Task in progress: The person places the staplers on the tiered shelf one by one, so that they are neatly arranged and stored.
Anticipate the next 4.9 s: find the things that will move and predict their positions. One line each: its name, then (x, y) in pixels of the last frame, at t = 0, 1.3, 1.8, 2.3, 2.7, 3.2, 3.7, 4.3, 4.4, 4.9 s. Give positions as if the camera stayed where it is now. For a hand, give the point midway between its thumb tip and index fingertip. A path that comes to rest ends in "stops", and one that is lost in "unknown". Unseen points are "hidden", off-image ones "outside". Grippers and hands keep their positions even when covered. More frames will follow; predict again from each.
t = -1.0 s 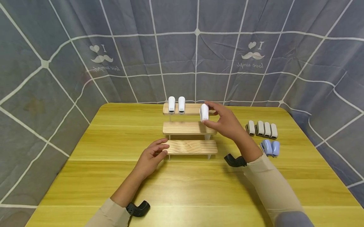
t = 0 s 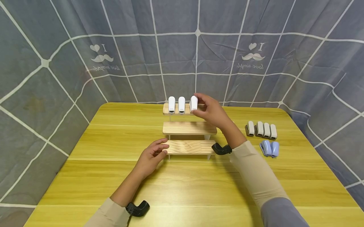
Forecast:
right hand: (190, 103) (188, 104) (188, 103) (189, 103) (197, 102) (220, 110) (241, 123) (261, 136) (264, 137) (273, 141)

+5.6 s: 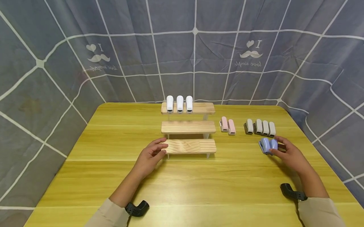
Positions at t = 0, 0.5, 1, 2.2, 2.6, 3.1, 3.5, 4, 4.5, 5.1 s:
blue stapler: (274, 146) (274, 147) (274, 147) (277, 143) (274, 140) (263, 133) (249, 128) (238, 123) (229, 118) (218, 110)
right hand: (270, 143) (270, 146) (271, 146) (275, 142) (272, 139) (261, 131) (247, 127) (235, 122) (226, 117) (215, 109)

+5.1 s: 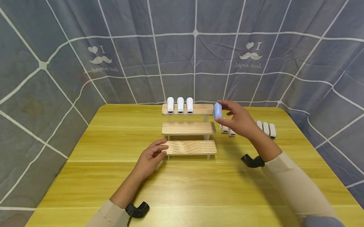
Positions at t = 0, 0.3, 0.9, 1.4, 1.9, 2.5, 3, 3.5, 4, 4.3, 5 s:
blue stapler: (218, 112) (212, 107) (201, 105) stops
right hand: (215, 111) (209, 107) (199, 105) (196, 104) (196, 104) (197, 105) (208, 104) (204, 105) (197, 105) (197, 105) (212, 108)

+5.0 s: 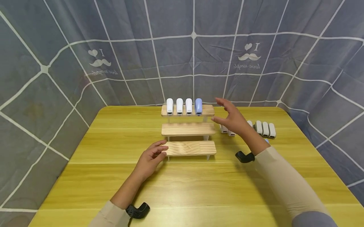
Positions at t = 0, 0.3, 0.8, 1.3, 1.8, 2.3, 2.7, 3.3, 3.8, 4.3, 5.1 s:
blue stapler: (267, 141) (267, 141) (267, 141) (267, 141) (265, 147) (265, 147) (265, 147) (264, 147) (263, 145) (257, 140) (239, 120)
right hand: (211, 109) (225, 116) (243, 130) (264, 139) (266, 144) (263, 146) (263, 146) (263, 146) (263, 145) (256, 139) (237, 119)

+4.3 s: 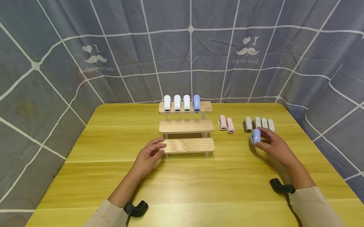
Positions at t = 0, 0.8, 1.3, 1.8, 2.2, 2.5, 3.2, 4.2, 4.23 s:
blue stapler: (256, 137) (237, 117) (228, 109) (218, 104) (212, 102) (208, 102) stops
right hand: (255, 136) (236, 115) (226, 107) (216, 103) (210, 101) (206, 101) (203, 101) (214, 105) (215, 106)

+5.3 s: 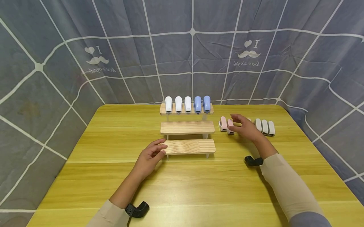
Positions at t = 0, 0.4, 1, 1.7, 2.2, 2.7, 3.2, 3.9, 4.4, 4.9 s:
pink stapler: (230, 127) (230, 127) (230, 127) (231, 127) (231, 127) (231, 128) (231, 127) (232, 125) (230, 125) (222, 125)
right hand: (228, 121) (227, 123) (227, 124) (228, 125) (228, 126) (229, 126) (229, 126) (230, 123) (227, 124) (219, 125)

